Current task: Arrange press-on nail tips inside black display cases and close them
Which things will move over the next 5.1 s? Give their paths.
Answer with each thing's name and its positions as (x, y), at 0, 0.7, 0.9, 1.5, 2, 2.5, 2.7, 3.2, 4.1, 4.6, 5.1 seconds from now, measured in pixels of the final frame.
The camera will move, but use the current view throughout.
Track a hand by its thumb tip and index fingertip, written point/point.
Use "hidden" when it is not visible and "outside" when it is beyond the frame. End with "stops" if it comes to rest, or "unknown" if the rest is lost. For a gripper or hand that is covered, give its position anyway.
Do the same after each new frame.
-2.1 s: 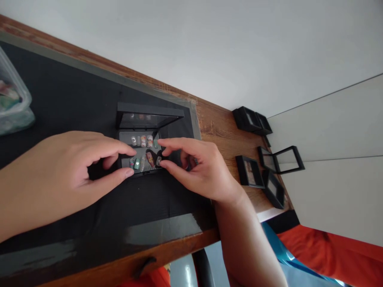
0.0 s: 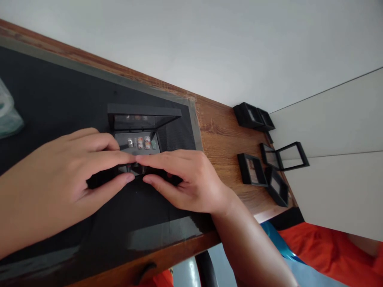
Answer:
green press-on nail tip: hidden hidden hidden (132, 195) (135, 194) (138, 192) (138, 190) (139, 186) (135, 166) stops
left hand: (129, 171)/(135, 161) (125, 169)/(136, 172) (130, 173)/(135, 182) (138, 188)/(141, 193) (136, 193)/(131, 199) (131, 182)/(120, 195) (138, 187)/(124, 205) unknown
right hand: (146, 175)/(132, 162) (144, 180)/(134, 178) (140, 188)/(131, 183) (152, 184)/(133, 198) (147, 188)/(132, 203) (135, 197)/(135, 192) (127, 211)/(132, 189) (129, 195)/(136, 182) (134, 175)/(140, 159) (152, 159)/(153, 158) (157, 165)/(156, 154)

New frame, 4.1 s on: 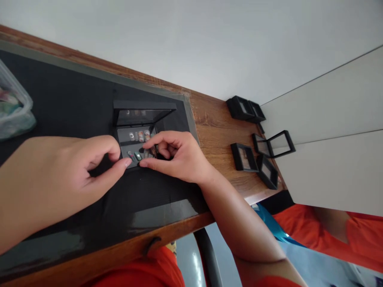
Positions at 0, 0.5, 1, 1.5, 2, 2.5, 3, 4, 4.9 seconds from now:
left hand: (119, 161)/(101, 165) (127, 159)/(121, 158) (132, 161)/(122, 156) (138, 163)/(121, 156) (134, 159)/(121, 156) (136, 162)/(121, 155) (135, 160)/(126, 154) (134, 160)/(131, 152) (129, 159)/(131, 148)
right hand: (138, 163)/(143, 150) (153, 149)/(154, 149) (158, 156)/(157, 146) (157, 154)/(153, 147) (156, 157)/(154, 148) (156, 157)/(153, 147) (155, 157)/(152, 147) (160, 149)/(157, 147) (150, 156)/(149, 150)

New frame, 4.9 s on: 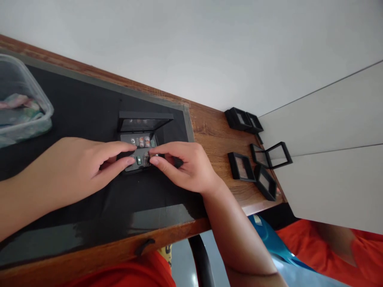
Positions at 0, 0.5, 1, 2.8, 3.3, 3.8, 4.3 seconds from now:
black display case with nail tips: (141, 146) (141, 146) (138, 154) (156, 148) (211, 196) (217, 230) (235, 207)
green press-on nail tip: (139, 160) (139, 160) (139, 160) (148, 160) (199, 210) (202, 249) (223, 227)
right hand: (148, 159)/(147, 154) (171, 126)/(180, 96) (158, 161)/(161, 153) (156, 176)/(170, 107) (201, 227)/(269, 151) unknown

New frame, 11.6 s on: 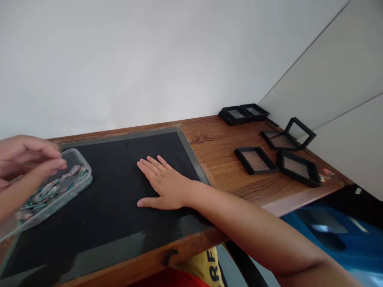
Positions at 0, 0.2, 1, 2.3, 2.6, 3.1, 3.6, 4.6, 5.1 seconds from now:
blue-grey press-on nail tip: hidden hidden (154, 188) (143, 192) (141, 188) (129, 173) stops
empty black display case: (256, 160) (256, 160) (256, 160) (251, 164) (232, 155) (144, 151) (131, 153) (131, 147) (140, 147)
right hand: (134, 207)/(136, 163) (136, 201)/(136, 162) (152, 176)/(152, 152) (257, 177)/(240, 151) (232, 171)/(226, 145) (146, 161)/(147, 139) (130, 170)/(143, 142) (135, 165)/(145, 120) (150, 149)/(147, 154)

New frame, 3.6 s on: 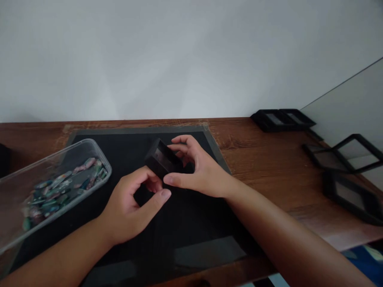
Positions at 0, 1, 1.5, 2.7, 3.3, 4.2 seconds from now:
empty black display case: (164, 162) (168, 154) (184, 158) (170, 183) (180, 166) (161, 168)
left hand: (165, 187)/(161, 191) (161, 170)/(155, 164) (157, 170)/(151, 165) (164, 205)/(175, 205) (175, 200)/(174, 194) (161, 177)/(162, 181)
right hand: (159, 182)/(170, 143) (163, 174)/(183, 117) (187, 157)/(186, 165) (194, 140)/(169, 150) (183, 174)/(180, 174) (173, 194)/(159, 176)

